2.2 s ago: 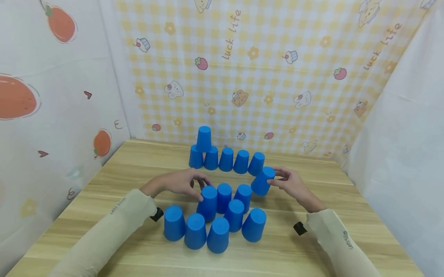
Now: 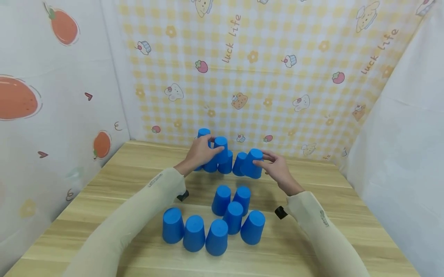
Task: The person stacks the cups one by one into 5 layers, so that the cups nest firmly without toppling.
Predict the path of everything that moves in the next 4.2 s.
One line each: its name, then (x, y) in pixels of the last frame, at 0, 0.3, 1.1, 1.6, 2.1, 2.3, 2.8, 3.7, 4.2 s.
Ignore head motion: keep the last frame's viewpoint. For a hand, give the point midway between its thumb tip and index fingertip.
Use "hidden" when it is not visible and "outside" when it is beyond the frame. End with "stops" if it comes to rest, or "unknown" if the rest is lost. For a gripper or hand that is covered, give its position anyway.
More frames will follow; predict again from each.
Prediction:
blue plastic cup: (252, 163) (249, 161) (244, 151) (242, 148) (239, 147) stops
left hand: (217, 143) (219, 140) (219, 135) (219, 134) (220, 132) (221, 135) (229, 174) (220, 187) (203, 194)
right hand: (254, 156) (251, 154) (246, 144) (242, 141) (240, 140) (239, 139) (237, 139) (237, 139) (244, 142)

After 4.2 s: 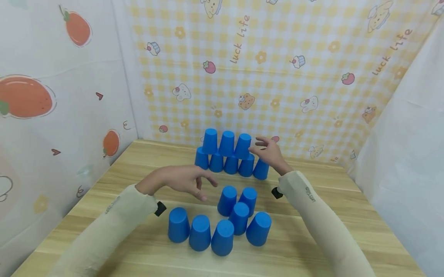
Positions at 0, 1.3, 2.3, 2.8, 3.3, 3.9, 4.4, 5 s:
blue plastic cup: (248, 199) (248, 199) (249, 194) (254, 185) (261, 170) (262, 152) (261, 150) (260, 149)
blue plastic cup: (179, 225) (179, 225) (192, 211) (199, 204) (204, 203) stops
left hand: (210, 194) (178, 220) (193, 206) (200, 197) (205, 199) (207, 200) (205, 201) (205, 204)
right hand: (250, 143) (251, 191) (252, 187) (258, 177) (265, 161) (266, 145) (263, 142) (262, 142)

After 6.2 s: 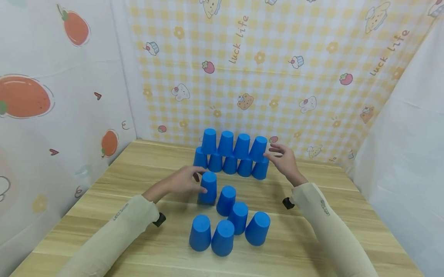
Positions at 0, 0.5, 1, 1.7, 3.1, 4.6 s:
blue plastic cup: (208, 189) (213, 168) (216, 157) (216, 144) (219, 123) (220, 122)
left hand: (206, 184) (208, 164) (213, 153) (213, 140) (216, 117) (212, 124)
right hand: (266, 149) (262, 157) (249, 172) (243, 197) (238, 212) (240, 209)

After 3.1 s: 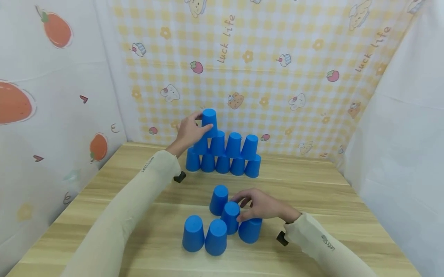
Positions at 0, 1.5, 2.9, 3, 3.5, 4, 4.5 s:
blue plastic cup: (230, 218) (232, 215) (240, 193) (240, 192) (244, 181) (248, 169) (250, 161)
left hand: (206, 117) (202, 124) (215, 166) (217, 171) (220, 195) stops
right hand: (230, 211) (232, 208) (241, 187) (241, 186) (245, 175) (250, 162) (252, 152)

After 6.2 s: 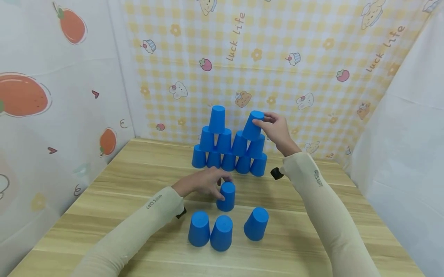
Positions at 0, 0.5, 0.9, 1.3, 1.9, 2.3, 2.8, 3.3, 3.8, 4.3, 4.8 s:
blue plastic cup: (253, 125) (246, 123) (239, 120) (236, 121) stops
blue plastic cup: (226, 196) (226, 196) (226, 196) (226, 196) (226, 197) (226, 196) (226, 196) (227, 196) (234, 195) stops
left hand: (227, 192) (227, 193) (227, 193) (227, 193) (226, 193) (226, 194) (226, 194) (227, 194) (233, 193) (230, 187) (221, 184)
right hand: (255, 115) (248, 113) (241, 111) (237, 111) (235, 112) (235, 113) (242, 116) (250, 134) (244, 164) (235, 185) (236, 186)

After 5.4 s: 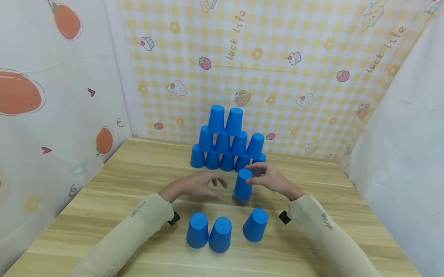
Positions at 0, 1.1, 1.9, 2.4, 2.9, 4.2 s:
blue plastic cup: (243, 185) (256, 143) (255, 124) stops
blue plastic cup: (221, 235) (221, 235) (220, 235) (221, 235) (221, 235) (224, 226)
left hand: (222, 193) (225, 231) (223, 232) (223, 231) (223, 231) (225, 221)
right hand: (244, 174) (259, 131) (258, 112) (257, 112) (256, 113) (258, 159)

